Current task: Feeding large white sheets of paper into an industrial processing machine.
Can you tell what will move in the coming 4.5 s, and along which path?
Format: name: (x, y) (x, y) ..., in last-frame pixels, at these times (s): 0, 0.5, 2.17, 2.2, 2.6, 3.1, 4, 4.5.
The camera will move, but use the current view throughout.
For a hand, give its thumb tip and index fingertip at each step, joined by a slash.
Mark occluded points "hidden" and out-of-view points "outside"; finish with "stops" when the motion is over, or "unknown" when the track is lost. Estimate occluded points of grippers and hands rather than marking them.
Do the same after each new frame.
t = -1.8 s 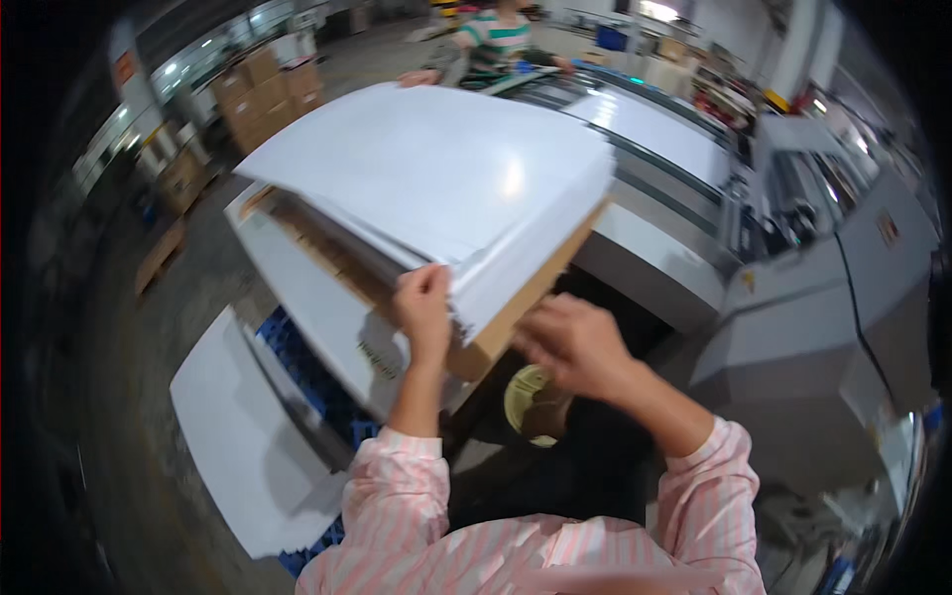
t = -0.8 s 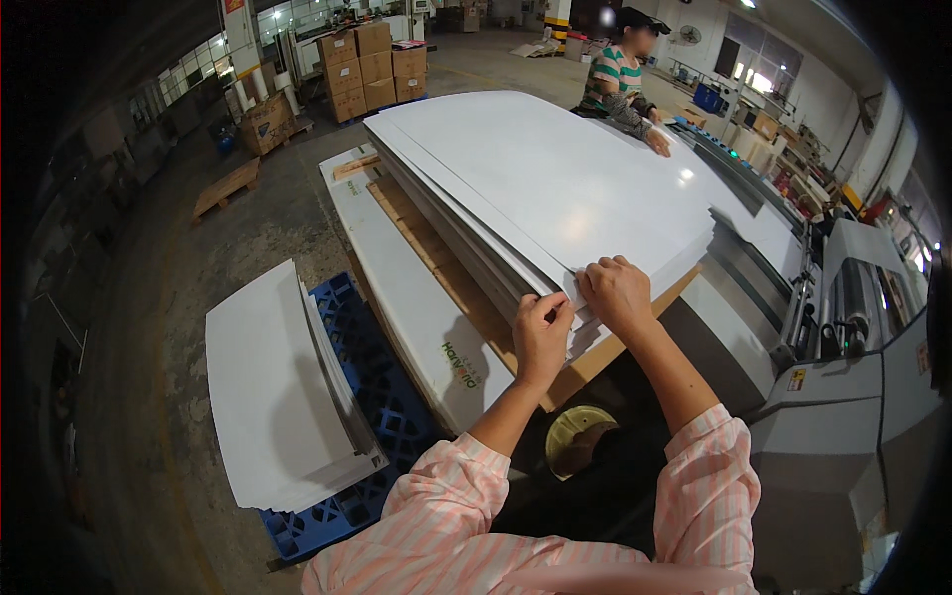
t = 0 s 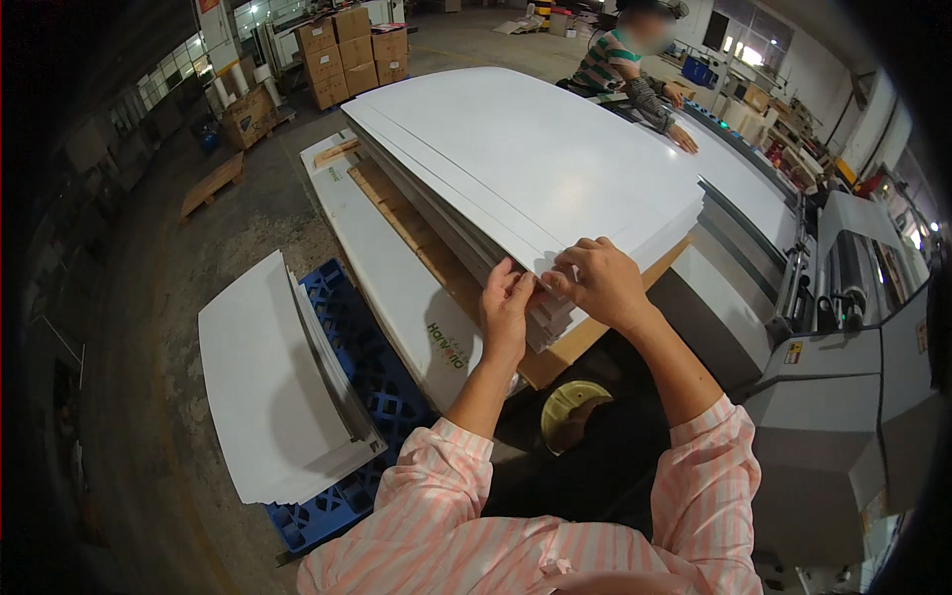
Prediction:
bunch of large white paper sheets: (528, 156) (533, 151) (535, 145) (537, 145) (528, 150) (537, 156) (574, 141) (547, 154)
left hand: (525, 275)/(508, 259) (529, 273)/(508, 255) (531, 269)/(530, 262) (536, 273)/(533, 262) (527, 277)/(500, 252) (502, 269)/(505, 257) (513, 270)/(520, 268) (529, 267)/(536, 266)
right hand: (554, 280)/(568, 271) (564, 254)/(576, 257) (565, 270)/(559, 249) (566, 260)/(560, 244) (573, 253)/(564, 232) (548, 282)/(557, 271) (568, 221)/(561, 213) (560, 268)/(562, 265)

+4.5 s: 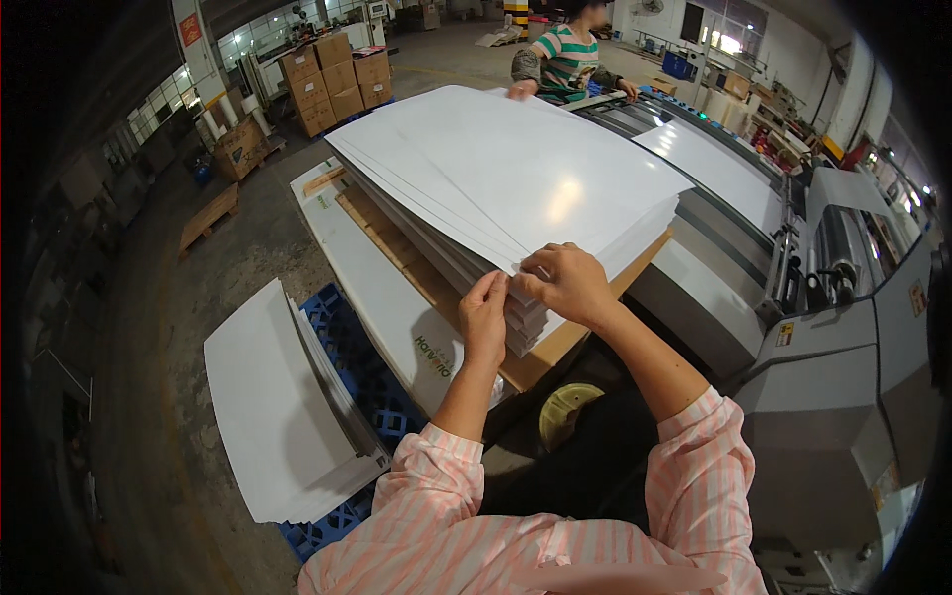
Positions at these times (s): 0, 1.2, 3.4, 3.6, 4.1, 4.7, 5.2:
left hand: (502, 274)/(510, 273) (510, 279)/(511, 273) (501, 270)/(489, 261) (495, 274)/(489, 261) (499, 267)/(476, 259) (515, 286)/(518, 296) (518, 284)/(514, 267)
right hand: (528, 273)/(533, 269) (533, 278)/(524, 253) (547, 280)/(531, 264) (540, 276)/(530, 262) (540, 262)/(536, 247) (541, 231)/(535, 222) (539, 240)/(535, 247)

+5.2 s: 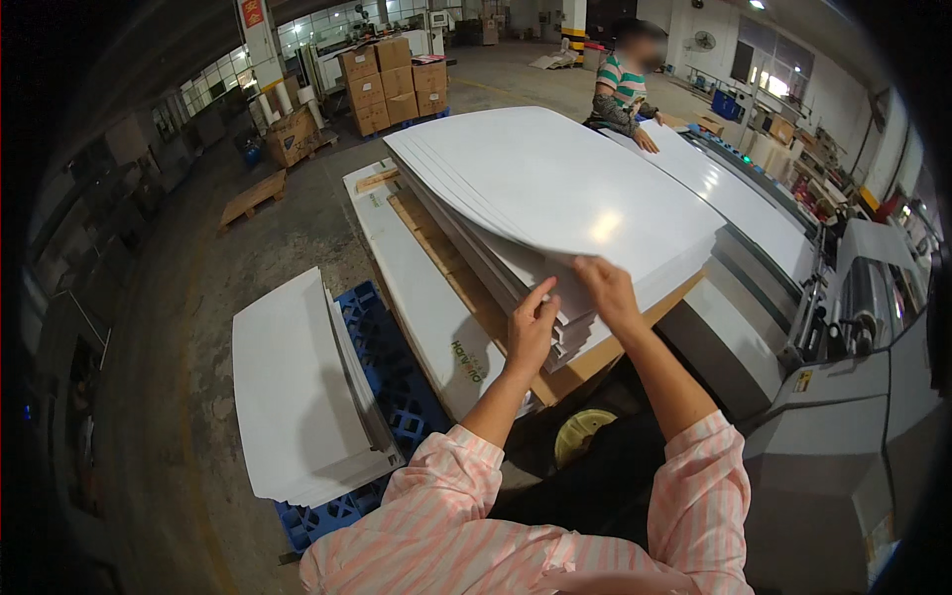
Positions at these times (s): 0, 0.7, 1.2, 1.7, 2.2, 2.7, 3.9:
left hand: (555, 303)/(553, 287) (536, 292)/(531, 280) (546, 288)/(536, 283) (535, 293)/(528, 280) (536, 289)/(523, 279) (540, 283)/(536, 280) (542, 289)/(554, 287)
right hand: (579, 264)/(575, 270) (583, 301)/(562, 283) (590, 232)/(579, 241) (582, 296)/(560, 278) (575, 301)/(569, 287) (581, 290)/(577, 276) (569, 294)/(572, 273)

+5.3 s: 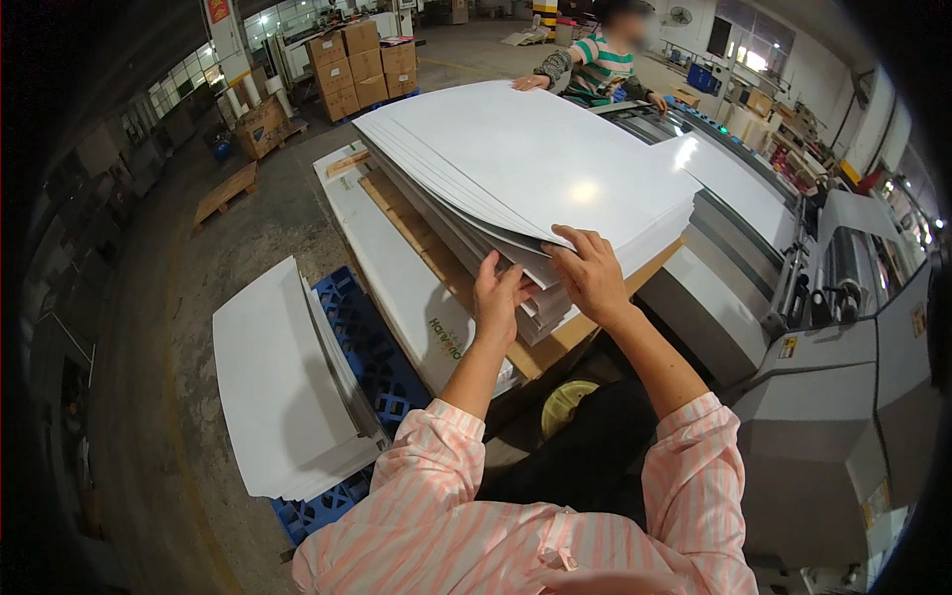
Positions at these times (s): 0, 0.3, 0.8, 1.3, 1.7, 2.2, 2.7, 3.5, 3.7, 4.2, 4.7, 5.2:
bunch of large white paper sheets: (528, 159) (523, 157) (518, 163) (550, 156) (582, 171) (599, 179) stops
left hand: (517, 265)/(499, 252) (517, 259)/(510, 253) (526, 278)/(531, 285) (504, 261)/(515, 262) (503, 251)/(505, 252) (610, 258)/(586, 253) (622, 302)/(598, 288) (492, 263)/(486, 257) (497, 259)/(491, 254) (501, 243)/(497, 239) (501, 254)/(500, 253) (506, 257)/(507, 260)
right hand: (560, 266)/(552, 248) (551, 238)/(553, 230) (547, 257)/(548, 253) (551, 204)/(549, 208) (623, 319)/(612, 307) unknown

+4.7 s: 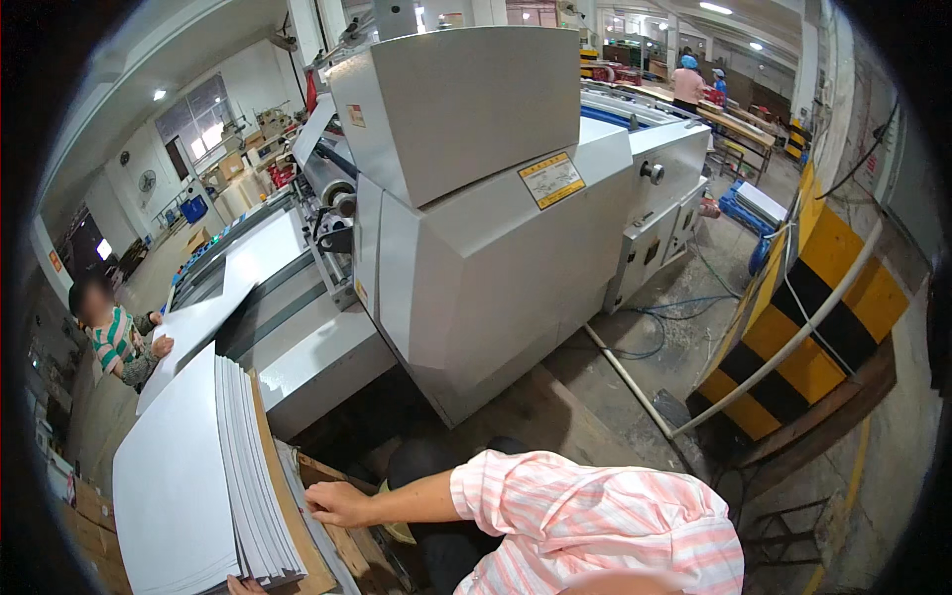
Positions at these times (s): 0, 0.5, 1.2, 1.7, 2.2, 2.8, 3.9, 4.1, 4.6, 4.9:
right hand: (316, 515)/(318, 507) (305, 512)/(310, 504) (319, 490)/(322, 485) stops

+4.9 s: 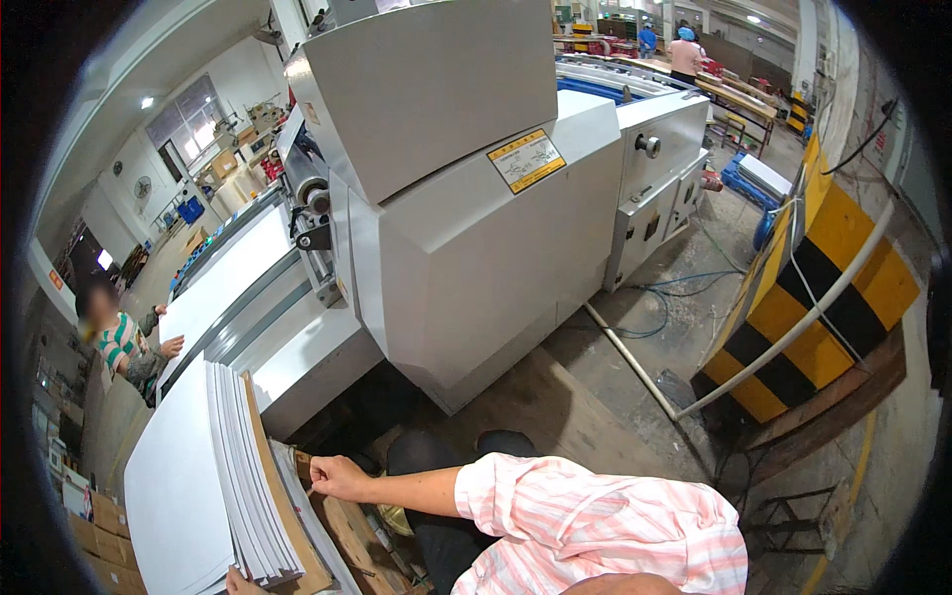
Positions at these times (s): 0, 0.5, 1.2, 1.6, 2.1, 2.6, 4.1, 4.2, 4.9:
bunch of large white paper sheets: (177, 473) (177, 473) (177, 473) (177, 473) (177, 473) (170, 535) (172, 496) stops
left hand: (226, 567)/(230, 565) (225, 564)/(230, 567) (223, 562)/(227, 563) (232, 576)/(233, 573) (244, 566)/(241, 561) (243, 585)/(237, 579) (235, 569)/(230, 559) (237, 564)/(231, 554) (235, 585)/(230, 581)

